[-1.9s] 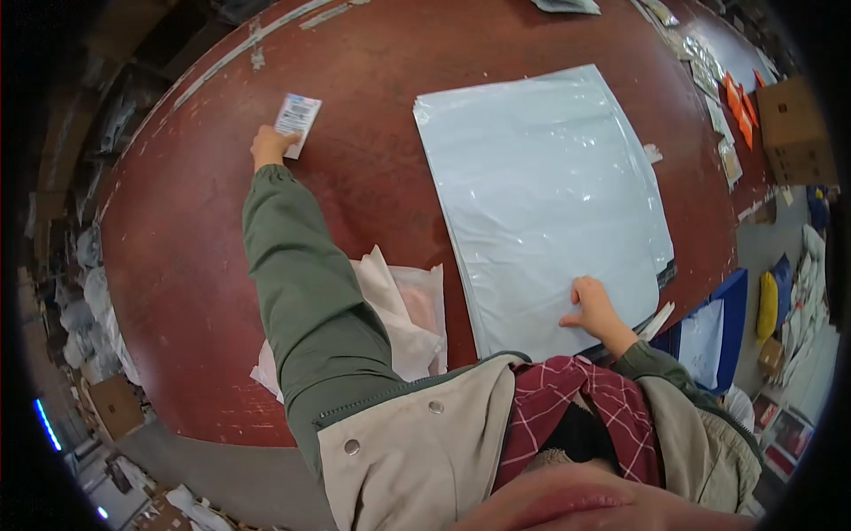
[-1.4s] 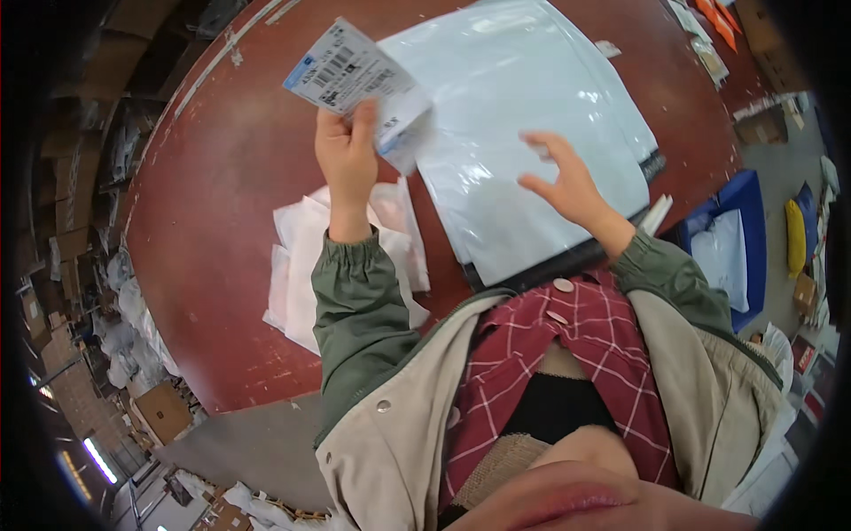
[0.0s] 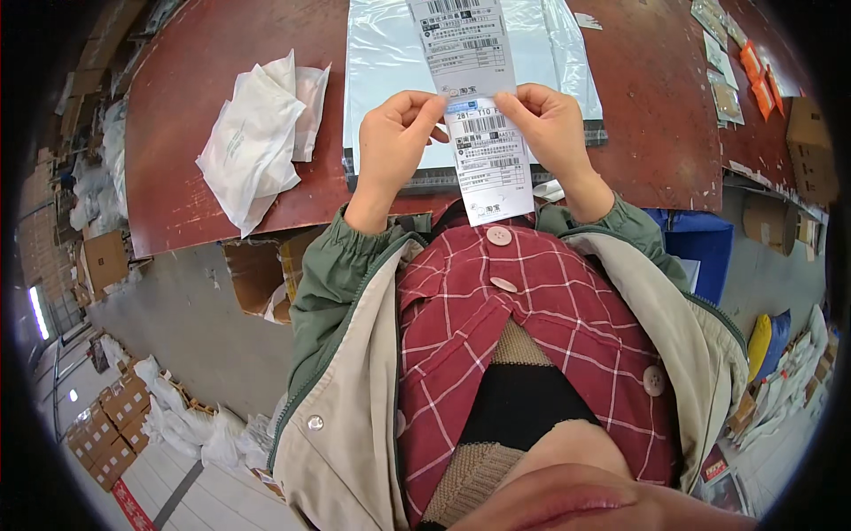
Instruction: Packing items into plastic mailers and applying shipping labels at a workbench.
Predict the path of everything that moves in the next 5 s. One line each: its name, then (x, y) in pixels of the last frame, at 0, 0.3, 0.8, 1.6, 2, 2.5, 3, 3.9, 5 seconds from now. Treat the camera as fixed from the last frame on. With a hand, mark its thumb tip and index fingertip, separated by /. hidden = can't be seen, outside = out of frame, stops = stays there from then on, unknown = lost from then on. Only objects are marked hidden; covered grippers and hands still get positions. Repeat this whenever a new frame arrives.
shipping label strip: (476, 106) (508, 107) (632, 129) (645, 139) stops
bagged beige underwear: (250, 153) (250, 153) (269, 137) (480, 145) (489, 123) (484, 133) (495, 170) (507, 188) (558, 210)
bagged pink underwear: (224, 168) (224, 168) (224, 168) (224, 168) (222, 162) (301, 133) (501, 121) (501, 142) (596, 190)
pale blue plastic mailer: (399, 66) (399, 66) (399, 66) (399, 66) (399, 66) (399, 66) (399, 66) (397, 125) (480, 103)
left hand: (442, 102)/(443, 105) (361, 127)/(347, 113) (305, 154)/(285, 145) (279, 145)/(258, 138) (221, 213)/(225, 220) (289, 132)/(270, 107) (433, 202)/(440, 196) (423, 158)/(408, 155) (484, 161)/(495, 150)
right hand: (499, 100)/(497, 105) (529, 102)/(531, 104) (646, 121)/(660, 114) (562, 122)/(563, 116) (570, 100)/(593, 78) (476, 88)/(463, 91) (524, 95)/(520, 77) (518, 104)/(510, 71) (624, 173)/(612, 168)

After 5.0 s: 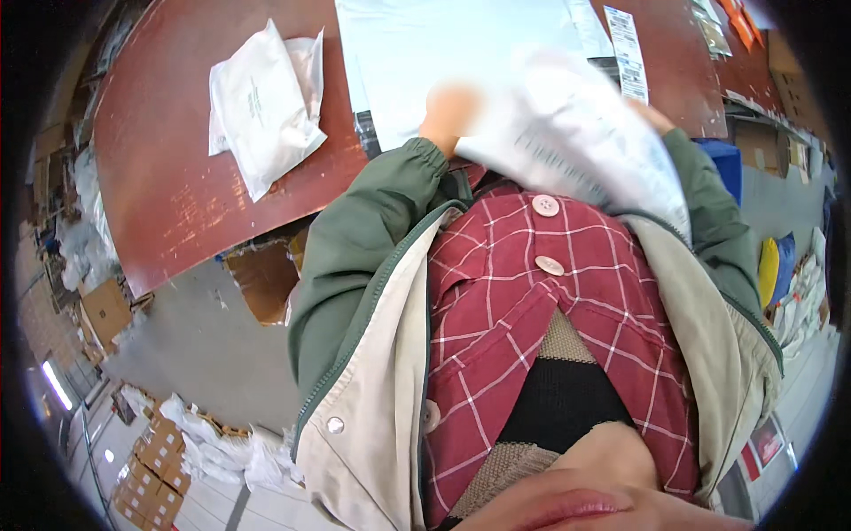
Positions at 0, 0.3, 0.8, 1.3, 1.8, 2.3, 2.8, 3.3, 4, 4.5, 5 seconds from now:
bagged beige underwear: (552, 153) (476, 208) (528, 151) (490, 152) hidden hidden hidden hidden hidden hidden hidden
bagged pink underwear: (592, 126) (536, 170) (531, 135) (491, 129) hidden hidden hidden hidden hidden hidden hidden
pale blue plastic mailer: (459, 53) (462, 21) (475, 7) (429, 28) (415, 22) (464, 43) (461, 52) (455, 72) (465, 56) (478, 25) (469, 77)
left hand: (468, 115)/(479, 101) (441, 66)/(448, 59) (478, 68)/(486, 50) (389, 134)/(370, 121) (364, 169)/(362, 160) (413, 127)/(382, 64) (551, 141)/(551, 130) (565, 172)/(567, 164) (347, 188)/(352, 161) (361, 141)/(379, 124) (376, 145)/(368, 148)
right hand: (614, 105)/(599, 103) (531, 140)/(522, 137) (554, 72)/(552, 66) (513, 67)/(505, 54) (457, 62)/(454, 44) (562, 133)/(573, 112) (557, 159)/(557, 156) (556, 114)/(547, 128) (587, 77)/(570, 55) (586, 75)/(573, 75) (568, 86)/(581, 88)

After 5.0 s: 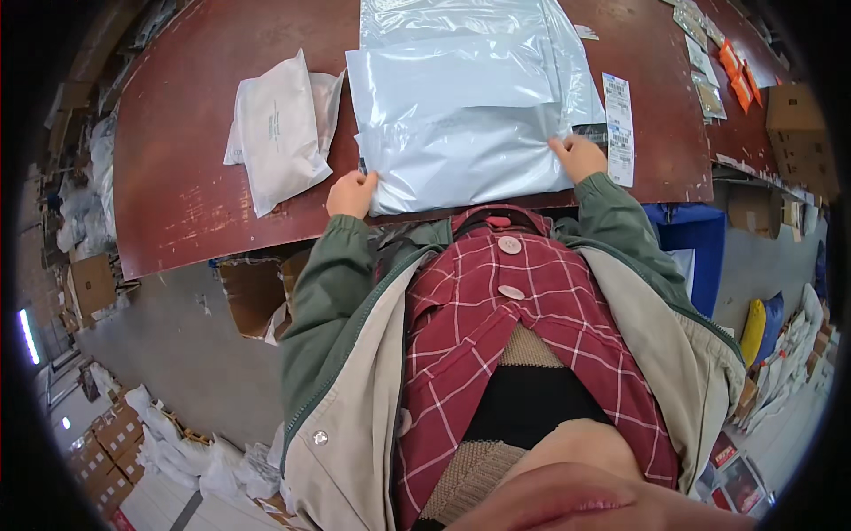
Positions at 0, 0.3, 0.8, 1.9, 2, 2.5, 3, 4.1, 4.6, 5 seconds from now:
shipping label strip: (618, 129) (618, 129) (626, 125) (622, 150) (613, 142) (674, 164) stops
pair of white bagged garments: (282, 130) (282, 130) (282, 130) (282, 130) (282, 130) (282, 130) (282, 130) (271, 123) (295, 113) (332, 91)
pale blue plastic mailer: (459, 130) (458, 120) (475, 130) (475, 130) (475, 130) (473, 124) (707, 254) (688, 271) stops
single shipping label: hidden hidden hidden (436, 106) (417, 108) (430, 100) hidden hidden hidden hidden
left hand: (375, 179)/(368, 180) (419, 161)/(407, 132) (409, 157)/(389, 125) (470, 158)/(463, 123) (461, 156)/(440, 110) (455, 128)/(431, 81) (444, 178)/(450, 141) (256, 153)/(229, 171) (277, 139)/(281, 150) (287, 93)/(302, 95)
right hand: (553, 146)/(567, 149) (522, 139)/(532, 110) (612, 134)/(632, 134) (630, 131)/(637, 126) (595, 129)/(603, 121) (551, 159)/(569, 187) (768, 330)/(767, 294) (610, 188)/(614, 178) (591, 198)/(589, 188) (579, 152)/(575, 132)

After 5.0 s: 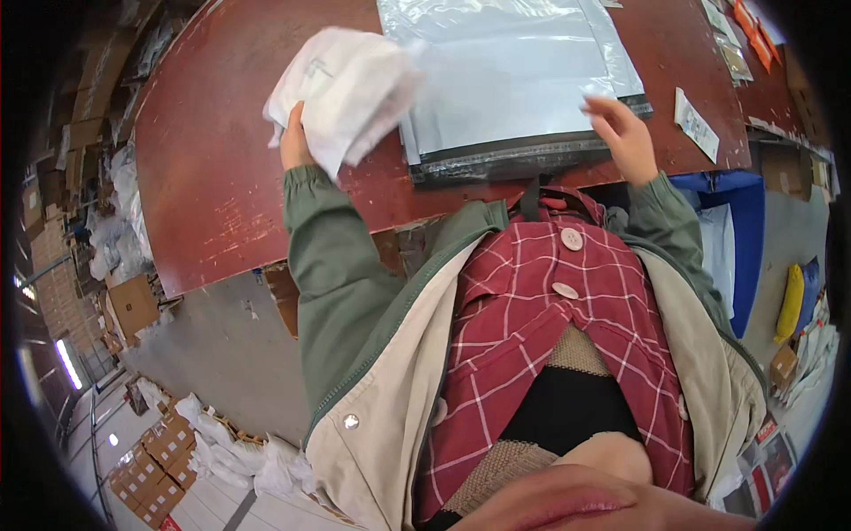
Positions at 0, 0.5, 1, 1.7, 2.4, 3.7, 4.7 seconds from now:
pair of white bagged garments: (343, 96) (661, 135) (557, 214) (511, 158) (494, 164) hidden hidden
pale blue plastic mailer: (505, 73) (505, 73) (492, 57) (459, 40) (465, 61) (469, 104) (472, 117)
left hand: (300, 104)/(315, 104) (531, 85)/(548, 74) (465, 102)/(466, 99) (433, 102)/(437, 85) (423, 172)/(422, 168) (573, 168)/(569, 160) (361, 210)/(366, 183)
right hand: (594, 119)/(587, 99) (634, 57)/(596, 50) (550, 161)/(543, 161) (535, 109)/(531, 97) (533, 134)/(533, 130) (580, 173)/(577, 168) (587, 107)/(564, 84)

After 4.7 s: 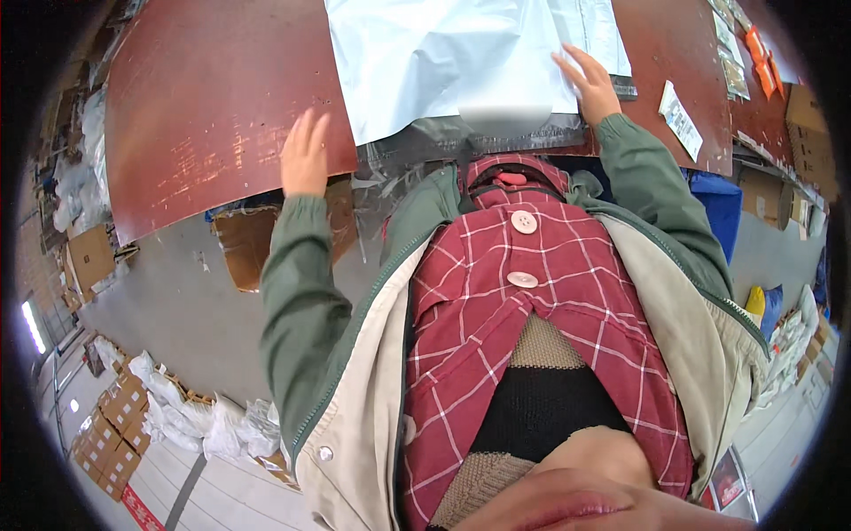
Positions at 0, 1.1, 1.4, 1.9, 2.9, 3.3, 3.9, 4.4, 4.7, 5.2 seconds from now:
shipping label strip: (681, 121) (681, 121) (673, 113) (556, 86) (431, 57) (433, 50) hidden hidden hidden hidden
pale blue plastic mailer: (452, 66) (467, 52) (456, 48) (456, 48) (456, 48) (451, 52) (703, 174) (686, 204) stops
left hand: (318, 153)/(327, 125) (367, 117)/(344, 94) (424, 103)/(410, 68) (524, 69)/(517, 71) (395, 48)/(384, 50) (454, 87)/(418, 31) (377, 65)/(364, 46) (433, 82)/(437, 54) (436, 85)/(443, 57) (406, 48)/(403, 17)
right hand: (579, 82)/(559, 53) (564, 75)/(562, 59) (667, 104)/(674, 92) (572, 65)/(552, 66) (537, 147)/(547, 156) (576, 89)/(586, 98) (768, 239)/(765, 217) (620, 202)/(626, 193) (642, 224)/(657, 208) (764, 282)/(821, 231)

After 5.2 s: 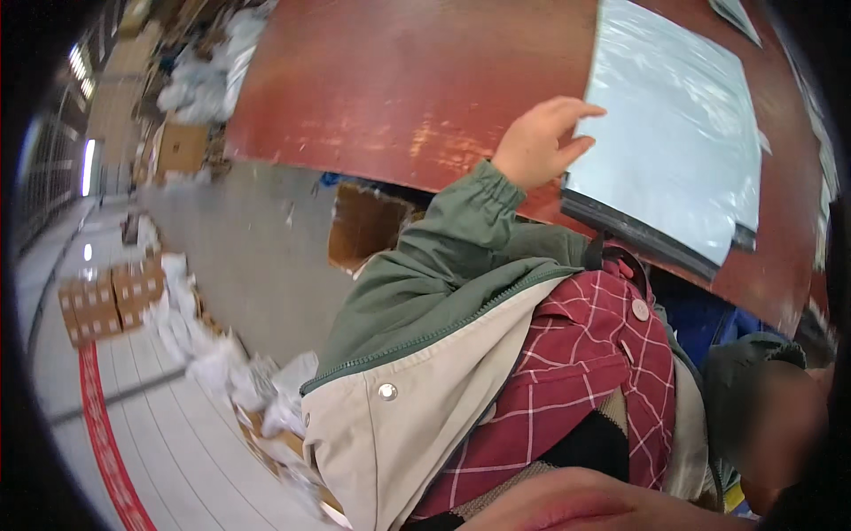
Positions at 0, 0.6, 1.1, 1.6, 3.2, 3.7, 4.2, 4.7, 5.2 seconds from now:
bunch of bagged gray garments: (735, 19) (735, 19) (735, 19) (735, 19) (688, 53) (692, 150) (692, 150) (692, 150) (646, 142)
left hand: (575, 141)/(581, 112) (471, 188)/(470, 166) unknown

